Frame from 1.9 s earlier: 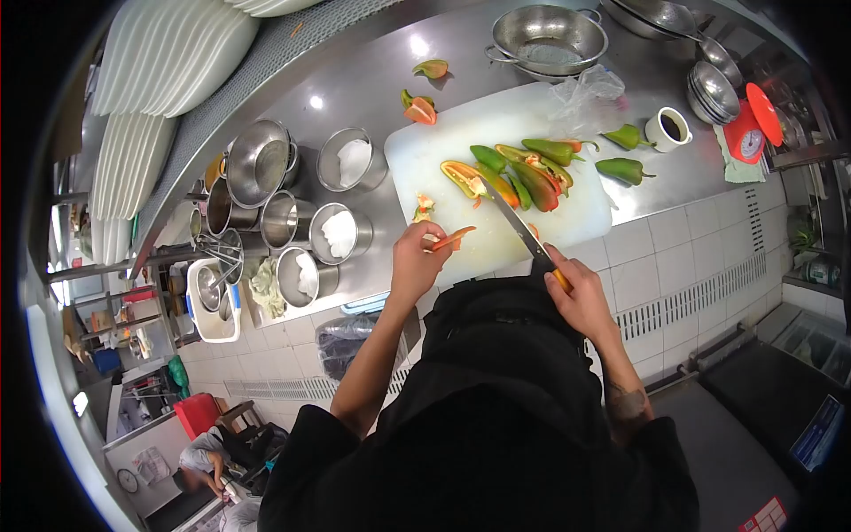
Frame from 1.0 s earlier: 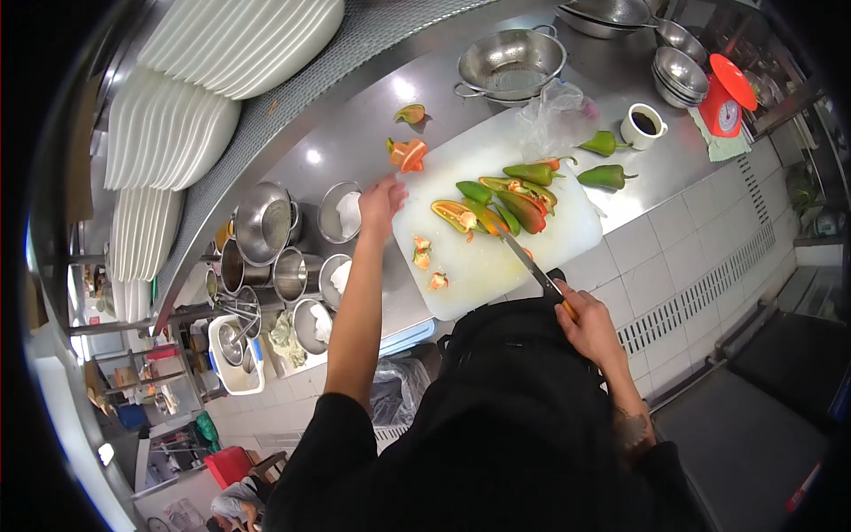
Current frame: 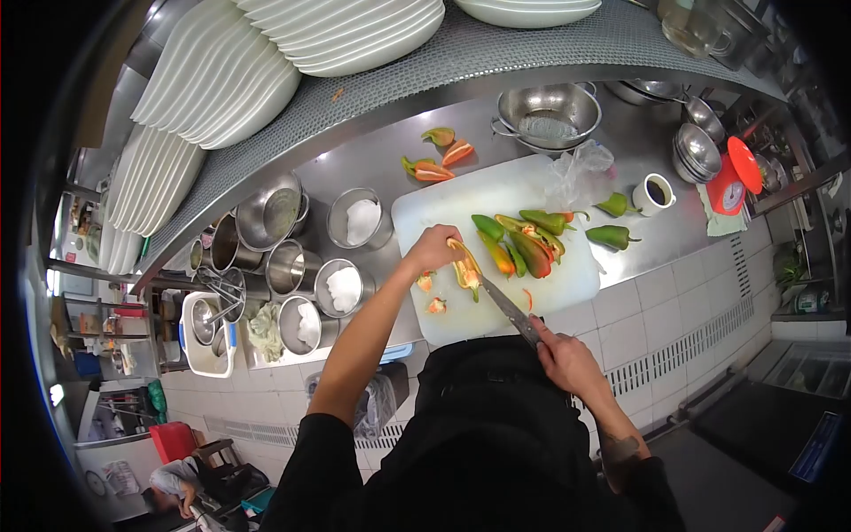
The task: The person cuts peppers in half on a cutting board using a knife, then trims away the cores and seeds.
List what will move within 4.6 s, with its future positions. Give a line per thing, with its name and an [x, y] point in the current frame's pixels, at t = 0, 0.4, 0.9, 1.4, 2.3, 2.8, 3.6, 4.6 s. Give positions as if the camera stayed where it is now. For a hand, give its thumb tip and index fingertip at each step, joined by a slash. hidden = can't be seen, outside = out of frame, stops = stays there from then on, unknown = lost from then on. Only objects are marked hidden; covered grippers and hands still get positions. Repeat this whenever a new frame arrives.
knife with orange handle: [517, 318] [523, 312] [528, 310] [522, 319] [529, 328] [537, 344] [526, 336] [526, 329]
yellow-orange pepper half: [464, 266] [478, 280] [484, 281] [475, 275] [470, 271] stops
left hand: [461, 255]/[459, 246] [473, 265]/[470, 256] [471, 265]/[478, 254] [470, 260]/[463, 253] [462, 257]/[453, 252] [465, 256]/[454, 249] [464, 257]/[454, 250] [457, 270]/[451, 269]
right hand: [541, 348]/[534, 317] [554, 346]/[544, 315] [558, 345]/[548, 314] [544, 344]/[536, 314] [540, 343]/[532, 314] [557, 366]/[550, 338] [537, 345]/[528, 319] [533, 336]/[523, 313]

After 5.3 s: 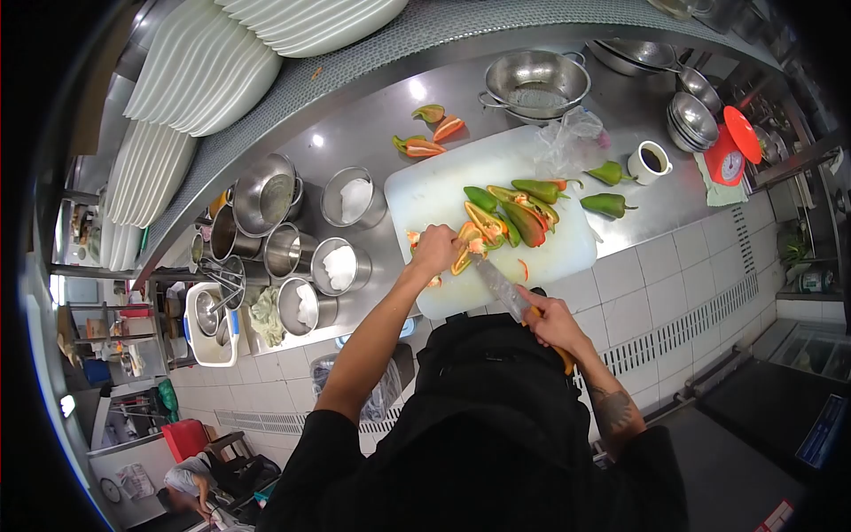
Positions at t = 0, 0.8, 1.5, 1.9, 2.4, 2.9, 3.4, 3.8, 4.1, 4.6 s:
knife with orange handle: [519, 305] [513, 311] [544, 312] [540, 315] [540, 320] [540, 313] [535, 316] [510, 314] [535, 305] [517, 291]
yellow-orange pepper half: [465, 249] [465, 247] [465, 242] [461, 226] [450, 217] [421, 188] [438, 143] stops
green-orange pepper half: [485, 222] [485, 222] [485, 222] [485, 222] [485, 222] [485, 222] [485, 222] [488, 243] [461, 231] [460, 236]
pepper core with green stem: [476, 245] [426, 230] [511, 260] stops
left hand: [460, 242]/[453, 246] [435, 242]/[425, 232] [460, 255]/[455, 238] [455, 232]/[449, 224] [439, 232]/[440, 219] [421, 196]/[416, 196] [469, 218]/[467, 203] [473, 238]/[475, 221] [446, 229]/[444, 221] [448, 221]/[451, 210]
right hand: [527, 314]/[518, 289] [524, 321]/[513, 296] [554, 331]/[552, 303] [553, 334]/[551, 306] [551, 339]/[550, 311] [554, 336]/[553, 306] [551, 342]/[547, 312] [529, 332]/[516, 306] [553, 328]/[545, 301] [540, 319]/[534, 289]

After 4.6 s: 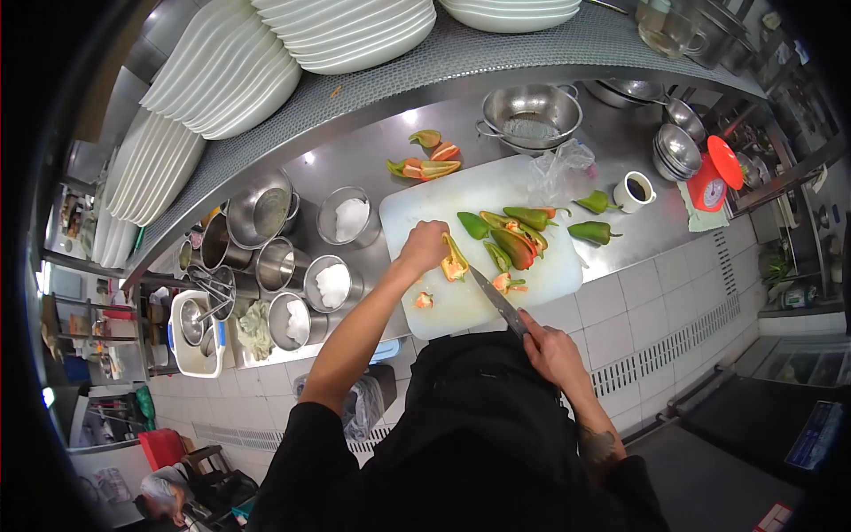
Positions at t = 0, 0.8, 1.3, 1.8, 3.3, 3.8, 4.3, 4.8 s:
knife with orange handle: [508, 313] [501, 307] [497, 311] [497, 324] [504, 311] [499, 316] [496, 330] [495, 327]
left hand: [442, 245]/[445, 234] [443, 238]/[449, 231] [437, 243]/[435, 233] [438, 243]/[435, 235] [443, 258]/[432, 260] [443, 257]/[435, 260] [444, 257]/[433, 260] [448, 248]/[452, 230]
right hand: [529, 339]/[524, 311] [517, 329]/[512, 303] [512, 329]/[507, 303] [504, 332]/[495, 309] [514, 316]/[506, 292] [506, 322]/[498, 302] [503, 335]/[494, 314] [500, 334]/[490, 312]

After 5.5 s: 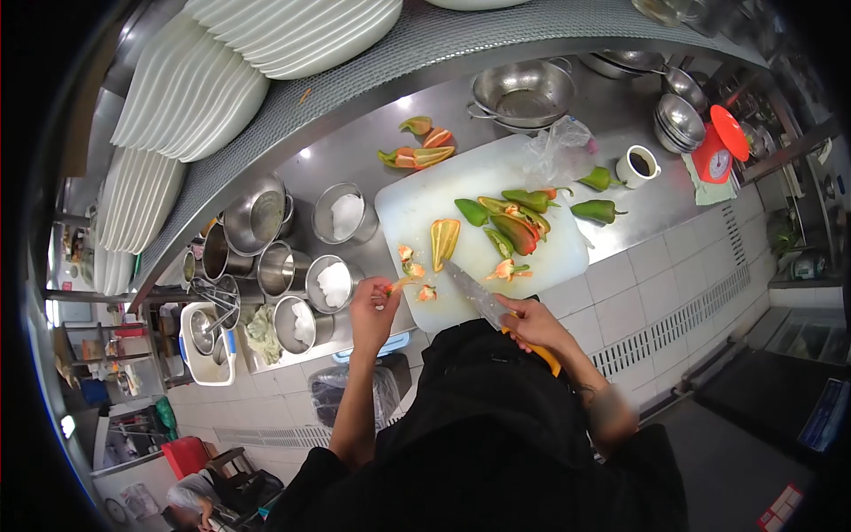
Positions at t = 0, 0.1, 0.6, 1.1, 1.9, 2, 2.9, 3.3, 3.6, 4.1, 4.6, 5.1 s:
knife with orange handle: [499, 314] [499, 313] [527, 310] [529, 311] [516, 324] [511, 323] [510, 306] [499, 295] stops
green-orange pepper half: [444, 241] [444, 241] [444, 248] [424, 214] [408, 159] stops
small green pepper half: [471, 211] [471, 211] [471, 211] [471, 211] [471, 211] [476, 212] [440, 242] [443, 246] [445, 246] [444, 245] stops
pale orange pepper core: [408, 282] [406, 284] [471, 263] stops
left hand: [401, 293]/[391, 284] [403, 293]/[394, 285] [431, 241]/[432, 239] [418, 227]/[421, 217] [460, 200]/[441, 194] [478, 206]/[454, 192] [437, 236]/[437, 227] [437, 238]/[437, 229] [440, 239]/[438, 232] [441, 238]/[439, 230] [433, 235]/[430, 230] [435, 234]/[432, 228]
right hand: [504, 320]/[494, 298] [505, 320]/[494, 298] [533, 319]/[531, 293] [535, 321]/[532, 297] [535, 342]/[525, 314] [526, 343]/[515, 317] [532, 329]/[524, 302] [522, 319]/[512, 291] [523, 316]/[512, 289] [512, 308]/[503, 282] stops

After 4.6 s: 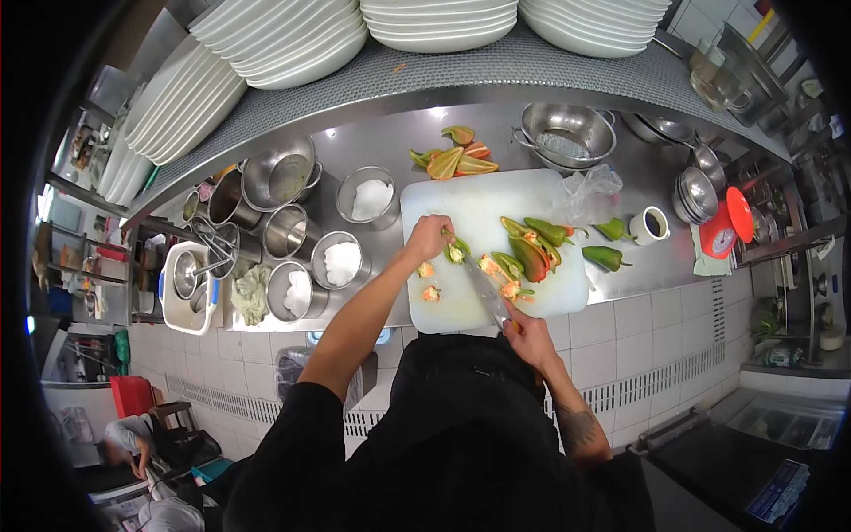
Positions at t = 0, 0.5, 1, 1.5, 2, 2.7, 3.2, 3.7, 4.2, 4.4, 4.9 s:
knife with orange handle: [497, 307] [500, 311] [501, 312] [499, 321] [498, 317] [504, 309] [506, 313] [506, 318] [502, 322] stops
small green pepper core: hidden hidden hidden hidden hidden hidden hidden hidden hidden [470, 240] [417, 233]
left hand: [451, 240]/[449, 235] [452, 240]/[451, 234] [453, 239]/[452, 236] [452, 239]/[451, 235] [452, 236]/[447, 234] [443, 246]/[435, 247] [451, 243]/[448, 245] [454, 243]/[449, 243] [453, 247]/[450, 243] [465, 249]/[475, 229] [426, 240]/[421, 231]

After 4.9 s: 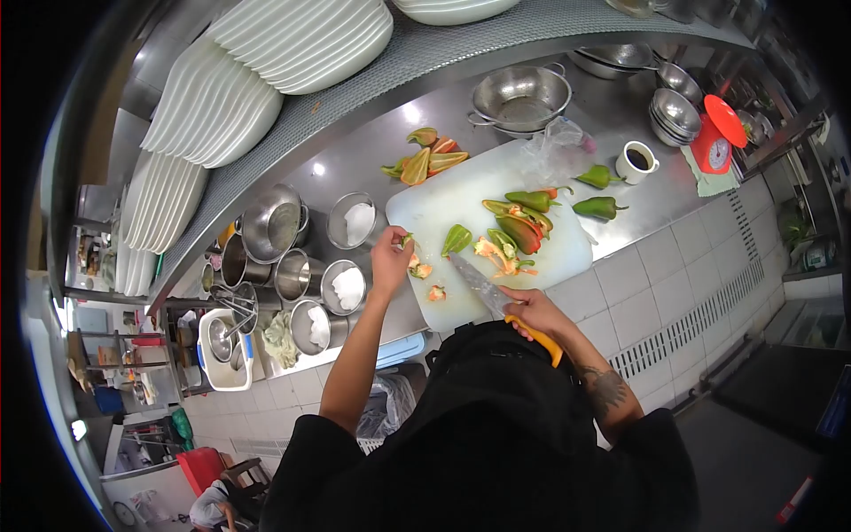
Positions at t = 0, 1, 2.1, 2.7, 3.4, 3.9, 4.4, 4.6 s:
knife with orange handle: [503, 306] [520, 316] [531, 309] [516, 293] [513, 287] [509, 296] [510, 308] [503, 306]
small green pepper half: [456, 239] [440, 200] [441, 167] stops
green-red pepper half: [499, 207] [499, 207] [459, 215] [463, 249] [464, 249] [455, 244] stops
small green pepper core: [404, 241] [436, 249] [436, 249] hidden hidden hidden hidden hidden
left hand: [415, 245]/[407, 238] [428, 207]/[427, 199] [447, 212]/[444, 214] [460, 245]/[462, 232] [459, 243]/[463, 233] [452, 240]/[452, 232] stops
right hand: [506, 310]/[497, 290] [524, 322]/[516, 300] [534, 316]/[529, 293] [544, 317]/[533, 292] [534, 305]/[523, 280] [520, 301]/[511, 279] [513, 313]/[504, 294] [508, 312]/[500, 294]

